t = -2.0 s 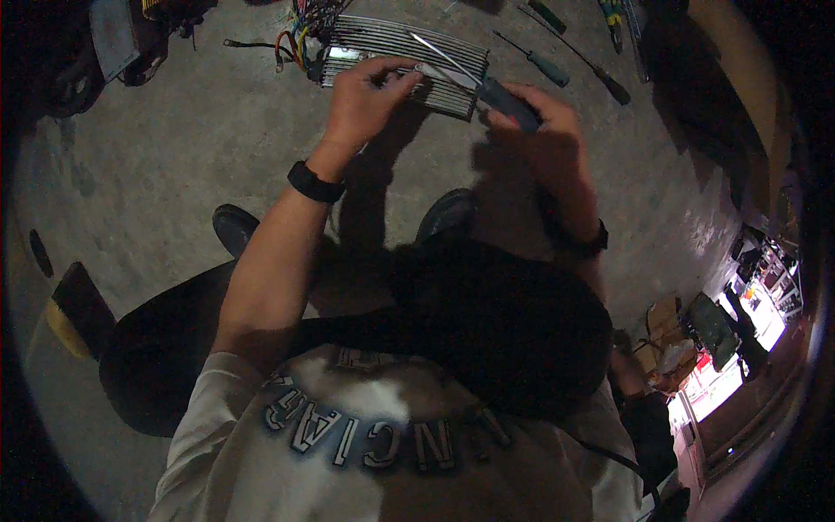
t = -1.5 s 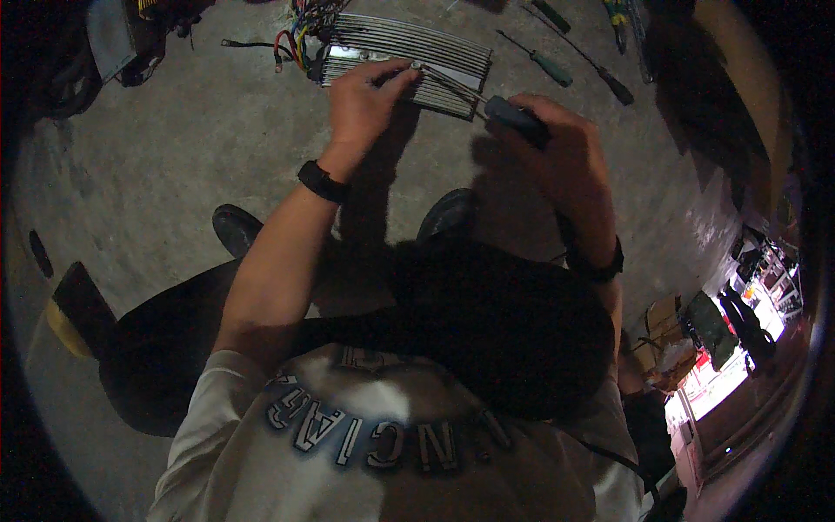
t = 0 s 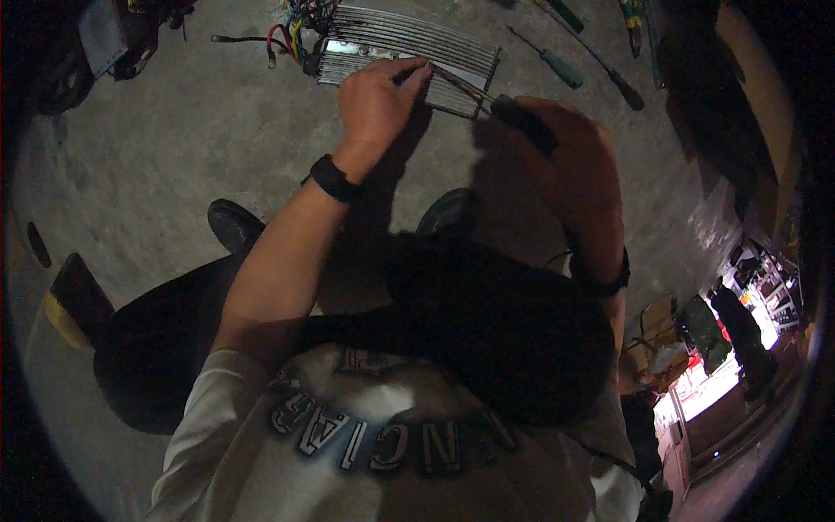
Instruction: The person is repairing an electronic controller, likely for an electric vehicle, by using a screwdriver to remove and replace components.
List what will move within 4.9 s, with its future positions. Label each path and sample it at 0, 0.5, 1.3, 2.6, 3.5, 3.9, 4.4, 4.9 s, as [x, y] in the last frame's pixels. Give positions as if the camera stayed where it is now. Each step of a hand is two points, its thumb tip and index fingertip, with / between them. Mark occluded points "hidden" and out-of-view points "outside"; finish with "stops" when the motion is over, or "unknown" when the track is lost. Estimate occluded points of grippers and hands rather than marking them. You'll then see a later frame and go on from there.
blue-gray handled screwdriver: [498, 104] [501, 103] [488, 112] [493, 110] [485, 100] [489, 91] [468, 97] [464, 102]
right hand: [509, 131]/[515, 105] [510, 127]/[518, 102] [503, 141]/[504, 113] [510, 137]/[513, 109] [506, 126]/[504, 108] [511, 125]/[507, 97] [504, 142]/[491, 126] [489, 146]/[484, 120]

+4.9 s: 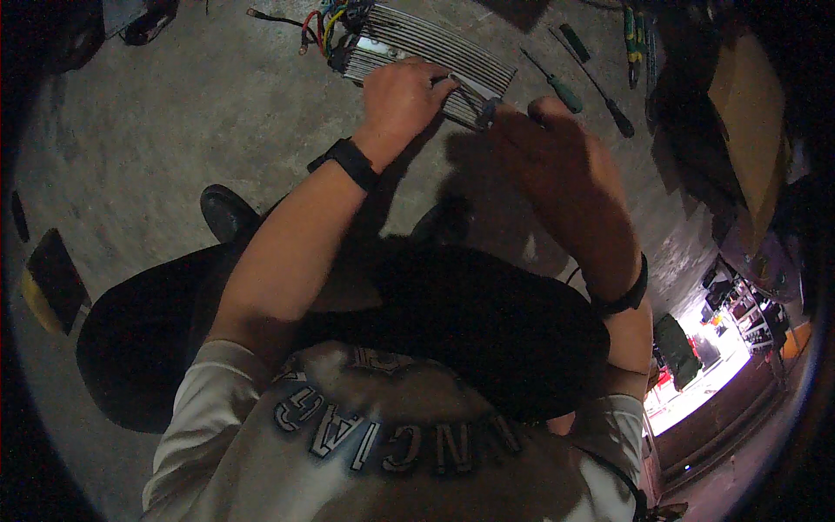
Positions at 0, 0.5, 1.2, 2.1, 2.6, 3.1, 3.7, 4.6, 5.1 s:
blue-gray handled screwdriver: [488, 112] [491, 113] [511, 98] [477, 72] [482, 69] [565, 96] [538, 98] stops
left hand: [456, 86]/[441, 73] [457, 87]/[442, 75] [456, 86]/[443, 75] [460, 86]/[448, 79] [463, 86]/[450, 79] [463, 86]/[444, 73] [460, 85]/[443, 70] [450, 83]/[443, 72] [464, 55]/[470, 62]
right hand: [505, 153]/[504, 131] [510, 155]/[515, 144] [525, 130]/[521, 108] [520, 91]/[526, 83] [520, 79]/[520, 68] [578, 118]/[583, 111] [537, 114]/[551, 101] [553, 92]/[560, 82] [559, 102]/[568, 93]

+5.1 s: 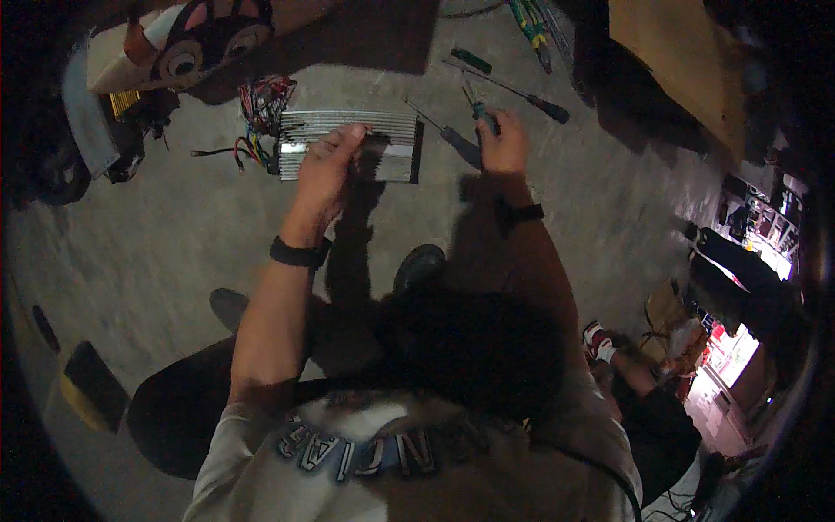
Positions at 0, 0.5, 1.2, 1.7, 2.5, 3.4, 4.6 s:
green handled screwdriver: [479, 110] [461, 113] [461, 124] stops
small silver screw: [367, 130] [361, 157] [369, 173] [381, 151] [371, 146] [372, 146] hidden
left hand: [358, 128]/[370, 129] [351, 143]/[350, 156] [360, 169]/[364, 189] [355, 163]/[363, 178] [359, 162]/[361, 184] stops
right hand: [480, 123]/[487, 109] [453, 121]/[458, 102] [373, 188]/[371, 172] [381, 158]/[381, 147] [375, 146]/[376, 137] [377, 149]/[380, 139] [381, 150]/[383, 145]

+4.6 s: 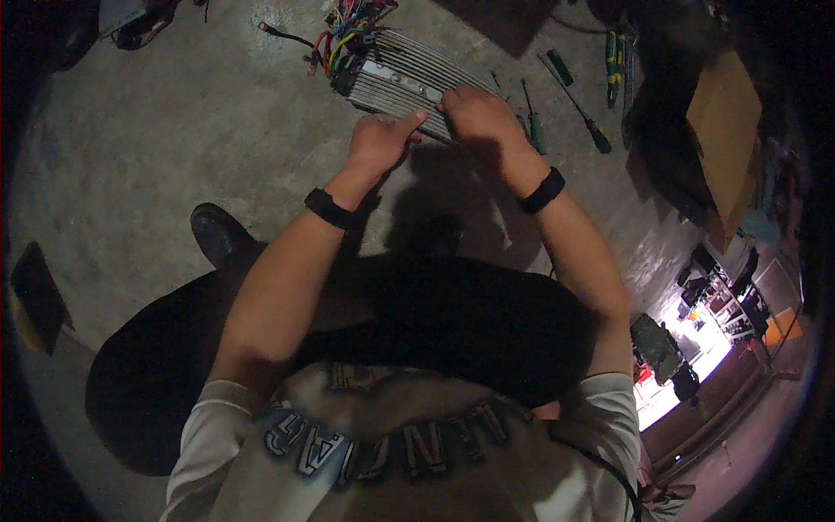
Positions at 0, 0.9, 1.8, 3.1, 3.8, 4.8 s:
left hand: [425, 111]/[412, 139] [427, 118]/[413, 142] [428, 113]/[414, 143] [419, 122]/[405, 139] [422, 125]/[400, 126] [444, 114]/[423, 97]
right hand: [450, 113]/[452, 107] [449, 114]/[456, 110] [445, 105]/[451, 102] [450, 118]/[445, 108] [539, 133]/[548, 127] [548, 146]/[562, 123]

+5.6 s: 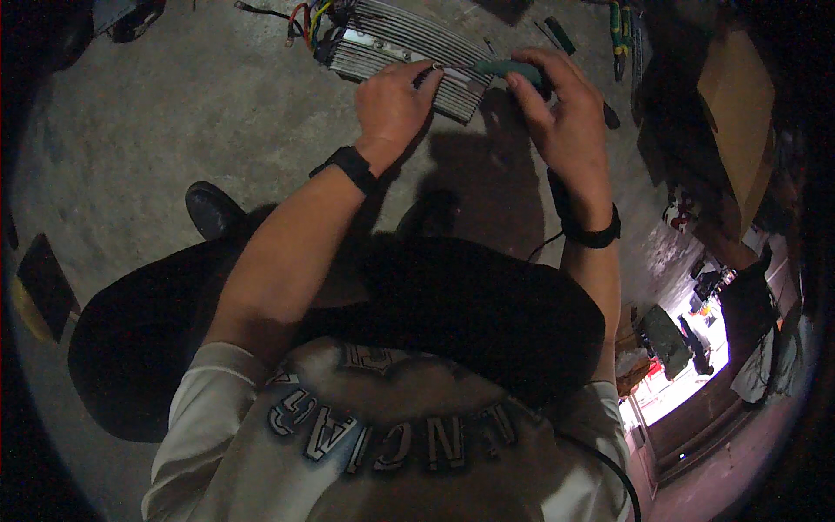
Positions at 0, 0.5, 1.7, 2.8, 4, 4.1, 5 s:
green handled screwdriver: [488, 68] [467, 64] [455, 74] [471, 77] [478, 62] [480, 64] [484, 58]
left hand: [441, 75]/[424, 63] [438, 75]/[424, 63] [446, 80]/[438, 82] [452, 85]/[447, 75] [448, 72]/[445, 73] [450, 69]/[446, 70] [467, 66]/[458, 63]
right hand: [513, 79]/[520, 58] [490, 81]/[486, 55] [488, 94]/[484, 83] [499, 92]/[506, 87] [487, 63]/[501, 72] [489, 63]/[504, 74] [509, 77]/[503, 69]

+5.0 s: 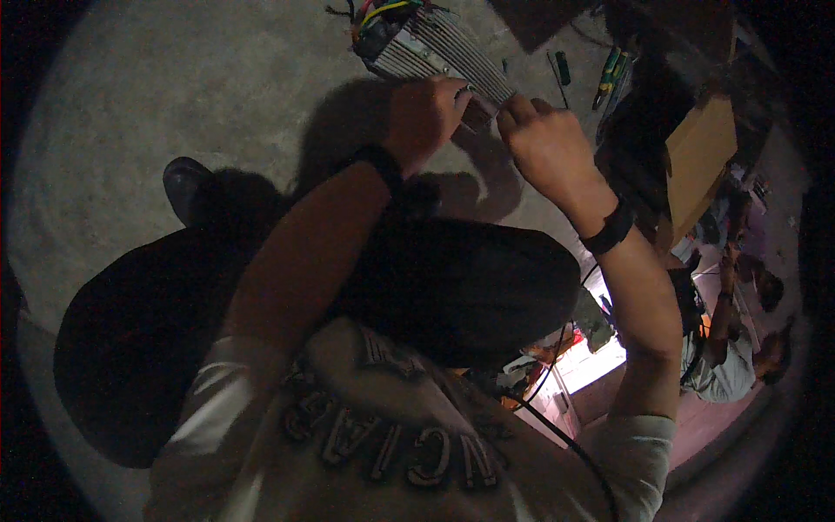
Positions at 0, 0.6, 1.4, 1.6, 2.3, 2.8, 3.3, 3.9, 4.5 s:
green handled screwdriver: [498, 110] hidden hidden hidden hidden hidden [569, 106] [527, 96] hidden
left hand: [471, 96]/[461, 90] [468, 84]/[464, 82] [467, 93]/[466, 80] [471, 93]/[467, 80] [471, 90]/[466, 81] [466, 86]/[468, 74] [472, 88]/[465, 74] [467, 98]/[462, 89] [482, 66]/[510, 82]
right hand: [514, 131]/[511, 121] [518, 123]/[518, 118] [515, 117]/[515, 111] [515, 126]/[513, 111] [517, 125]/[516, 118] [505, 99]/[514, 96] [559, 110]/[564, 103] [525, 99]/[534, 92] [538, 96]/[541, 84]

